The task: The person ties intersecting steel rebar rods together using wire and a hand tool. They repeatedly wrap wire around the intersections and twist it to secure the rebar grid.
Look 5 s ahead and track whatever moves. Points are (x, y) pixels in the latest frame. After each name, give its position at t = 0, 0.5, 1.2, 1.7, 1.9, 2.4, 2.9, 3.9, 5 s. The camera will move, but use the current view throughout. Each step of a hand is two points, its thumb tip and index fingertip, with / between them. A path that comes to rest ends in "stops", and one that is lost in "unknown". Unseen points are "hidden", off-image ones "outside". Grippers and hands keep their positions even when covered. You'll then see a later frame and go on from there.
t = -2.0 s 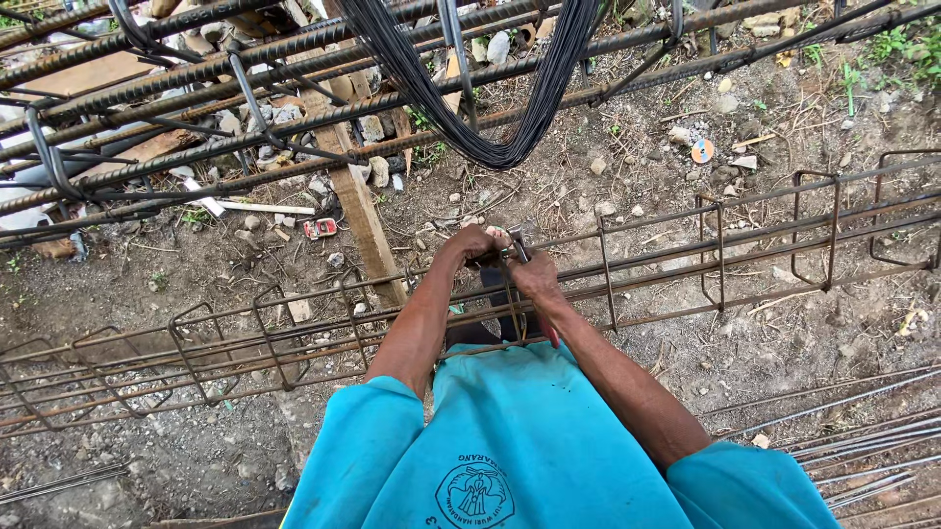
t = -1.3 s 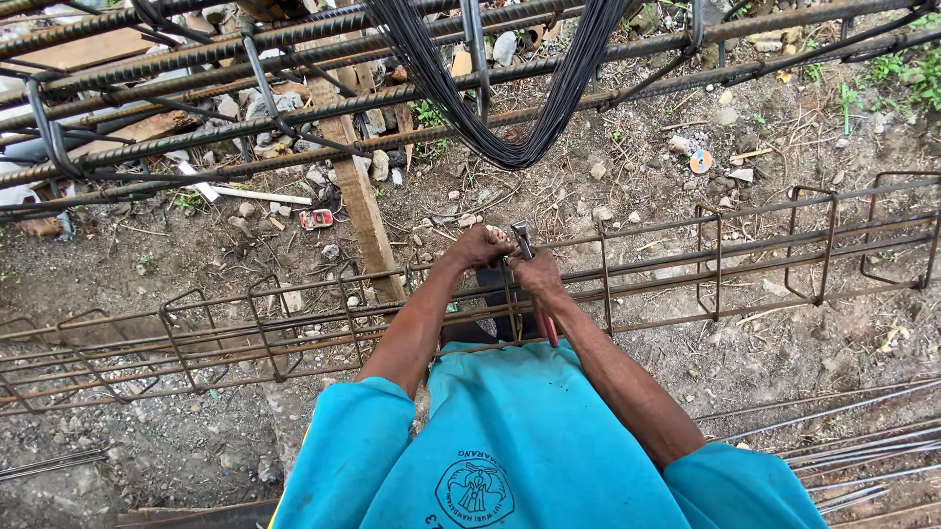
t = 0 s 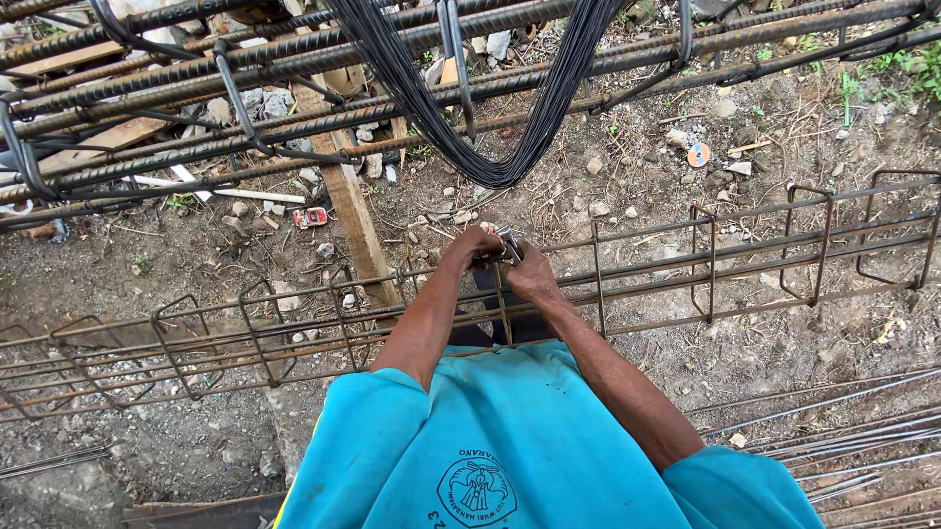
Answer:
red-handled pliers: (513, 251) (515, 249) (522, 244) (516, 246) (516, 244) (509, 254) (511, 250) (519, 262) (497, 262)
thin tie wire: (496, 253) (494, 249) (500, 255) (492, 251) (492, 258) (494, 259) (492, 254) (488, 261) (486, 271)
left hand: (502, 248)/(495, 250) (499, 248)/(502, 233) (513, 242)/(519, 236) (483, 237)/(483, 230) (478, 280)/(474, 277) (490, 275)/(488, 276) (496, 254)/(491, 258) (484, 264)/(486, 259) (489, 273)/(478, 254)
right hand: (505, 265)/(502, 256) (503, 264)/(504, 256) (504, 264)/(506, 254) (502, 263)/(503, 253) (504, 261)/(503, 252) (504, 267)/(506, 261) (500, 263)/(500, 267) (497, 264)/(500, 264) (480, 286)/(496, 284)

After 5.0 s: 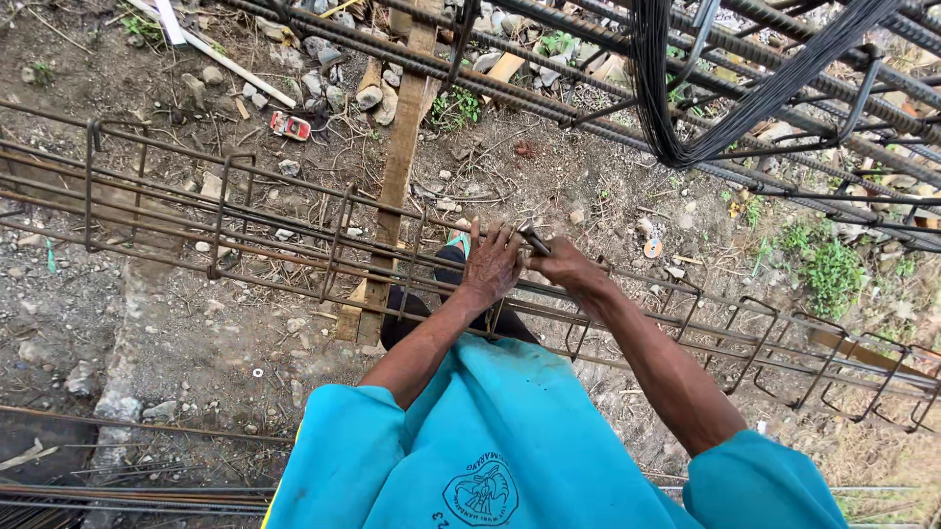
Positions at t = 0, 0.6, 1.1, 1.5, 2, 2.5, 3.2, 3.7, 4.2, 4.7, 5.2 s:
red-handled pliers: (541, 248) (584, 254) (595, 247) (582, 240) (576, 234) (590, 293) (594, 267) (585, 262) (595, 276) (597, 271) (597, 285)
thin tie wire: (522, 253) (539, 256) (538, 242) (532, 246) (537, 243) (519, 251) (518, 250) (518, 252) (517, 255) (520, 249) hidden
left hand: (520, 257)/(520, 234) (521, 262)/(515, 234) (532, 247)/(535, 246) (533, 239)/(537, 233) (545, 242)/(547, 234) (552, 277)/(573, 255) (570, 269)/(576, 256) (572, 272)/(577, 247) (574, 269)/(593, 251) (582, 282)/(596, 243) (581, 271)/(579, 277)
right hand: (516, 264)/(526, 269) (585, 271)/(580, 237) (631, 272)/(607, 257) (593, 256)/(579, 245) (585, 252)/(583, 247) (553, 288)/(566, 301) (600, 285)/(619, 300) (609, 282)/(598, 242) (598, 297)/(611, 307) (613, 297)/(620, 269) (606, 306)/(611, 298)

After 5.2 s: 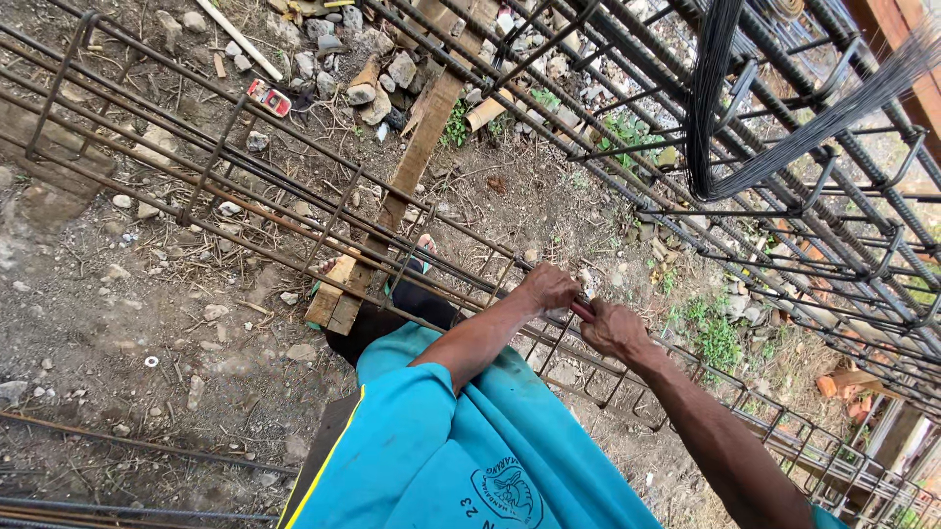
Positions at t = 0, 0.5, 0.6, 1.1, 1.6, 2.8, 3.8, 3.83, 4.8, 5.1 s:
red-handled pliers: (581, 309) (563, 349) (535, 371) (455, 467) (444, 508) (487, 519) outside outside outside (305, 525)
thin tie wire: hidden hidden hidden hidden hidden hidden hidden hidden (294, 523) (304, 495)
left hand: (567, 294)/(562, 300) (565, 366)/(553, 334) (545, 376)/(520, 364) (440, 456)/(419, 441) (427, 477)/(423, 460) outside (328, 421)/(312, 436) (335, 435)/(318, 448) (276, 517)/(294, 515) (302, 492)/(334, 479)
right hand: (590, 328)/(592, 322) (577, 367)/(583, 350) (544, 388)/(550, 370) (454, 478)/(453, 458) (443, 470)/(438, 491) outside/(476, 528) outside outside outside outside/(306, 504)

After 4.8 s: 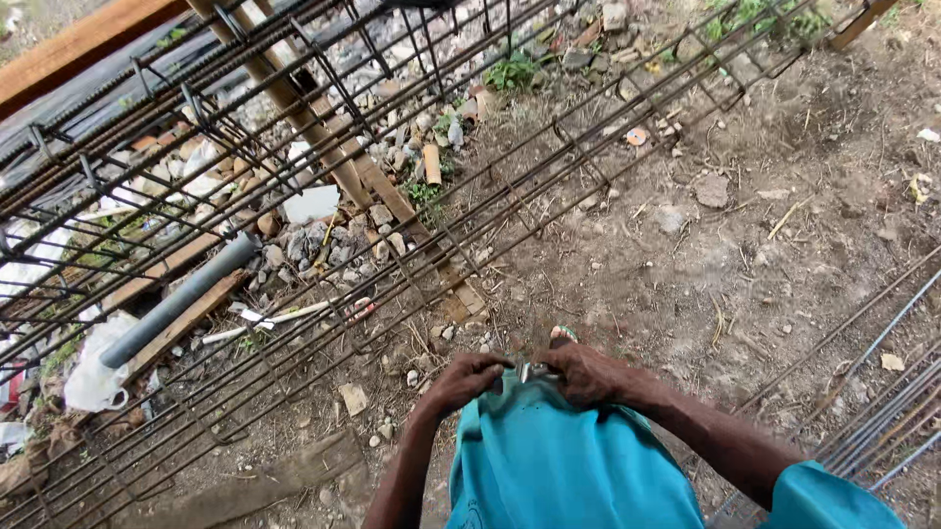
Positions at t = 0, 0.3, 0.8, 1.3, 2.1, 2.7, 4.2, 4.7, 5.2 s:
red-handled pliers: (541, 370) (536, 370) (553, 299) (566, 266) (549, 264) (530, 259) (502, 278) stops
thin tie wire: (518, 366) (514, 358) (496, 294) (511, 261) (508, 259) (490, 261) (478, 267) stops
left hand: (502, 370)/(515, 365) (509, 357)/(520, 338) (464, 281)/(461, 278) (464, 251)/(464, 260) (471, 257)/(473, 258) (467, 263)/(469, 261) (469, 250)/(468, 253) (471, 259)/(472, 259) (464, 262)/(468, 264)
right hand: (546, 393)/(526, 370) (534, 382)/(524, 362) (550, 309)/(543, 299) (559, 268)/(556, 270) (538, 269)/(545, 273) (520, 261)/(526, 264) (475, 272)/(487, 279) (472, 263)/(482, 271) (477, 275)/(486, 281)

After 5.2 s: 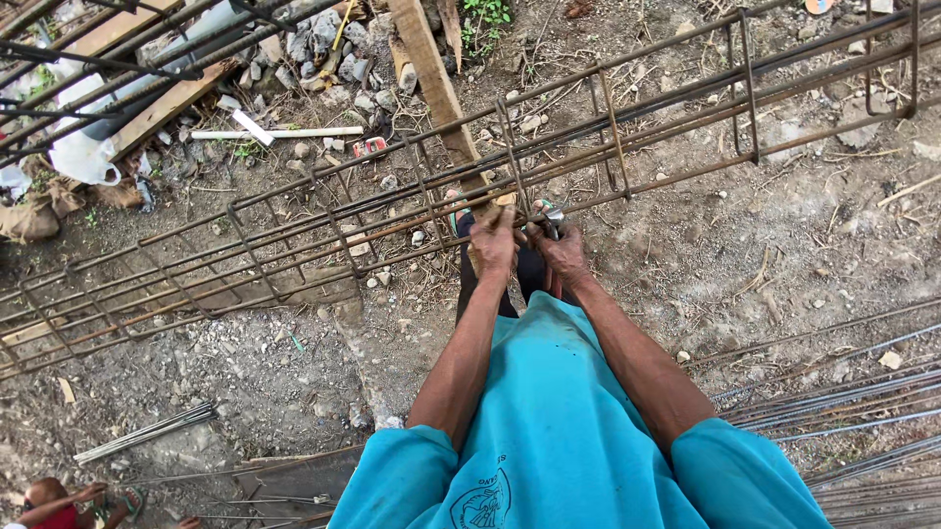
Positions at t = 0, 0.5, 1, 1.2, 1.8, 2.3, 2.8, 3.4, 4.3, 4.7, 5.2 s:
left hand: (511, 208)/(515, 209) (527, 199)/(525, 206) (527, 197)/(527, 212) (522, 199)/(524, 211) (515, 199)/(518, 212) (513, 199)/(516, 213) (500, 209)/(509, 212) (527, 236)/(534, 223) (521, 209)/(519, 216) (528, 221)/(521, 224) (522, 223)/(521, 230)

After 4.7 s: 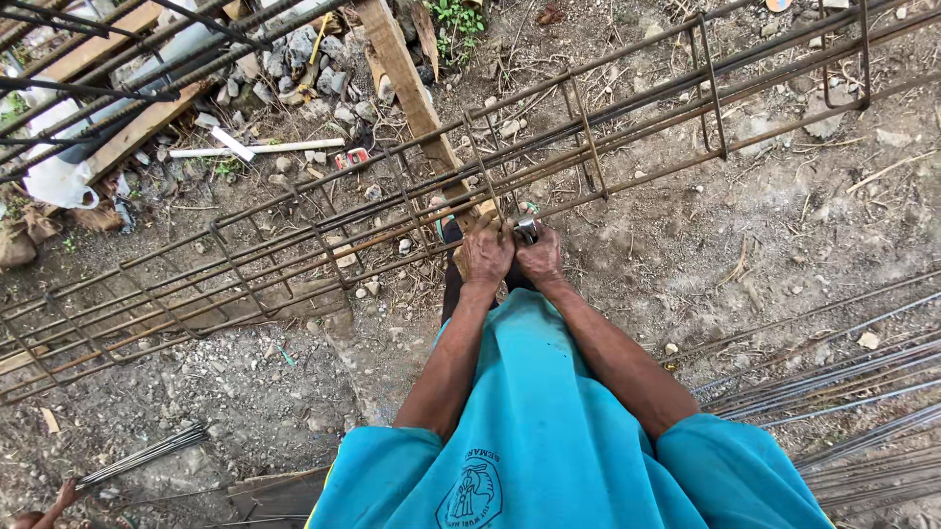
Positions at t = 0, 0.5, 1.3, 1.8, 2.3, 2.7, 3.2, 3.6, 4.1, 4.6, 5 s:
red-handled pliers: (528, 232) (526, 240) (550, 269) (527, 278) (533, 251) (555, 293) (536, 292) (534, 294) (525, 269) (547, 294) (533, 269)
left hand: (509, 225)/(503, 228) (504, 227)/(503, 234) (506, 220)/(496, 235) (505, 219)/(499, 225) (505, 225)/(505, 232) (507, 221)/(499, 224) (505, 257)/(498, 253) (500, 254)/(500, 256) (544, 255)/(518, 247) (543, 233)/(544, 252) (555, 242)/(543, 262)
right hand: (512, 231)/(514, 232) (501, 246)/(507, 235) (520, 237)/(523, 243) (503, 256)/(506, 260) (517, 248)/(517, 246) (517, 258)/(524, 270) (539, 301)/(534, 285) (528, 307)/(518, 276) (513, 296)/(534, 258) (529, 323)/(527, 314) (531, 323)/(553, 301)

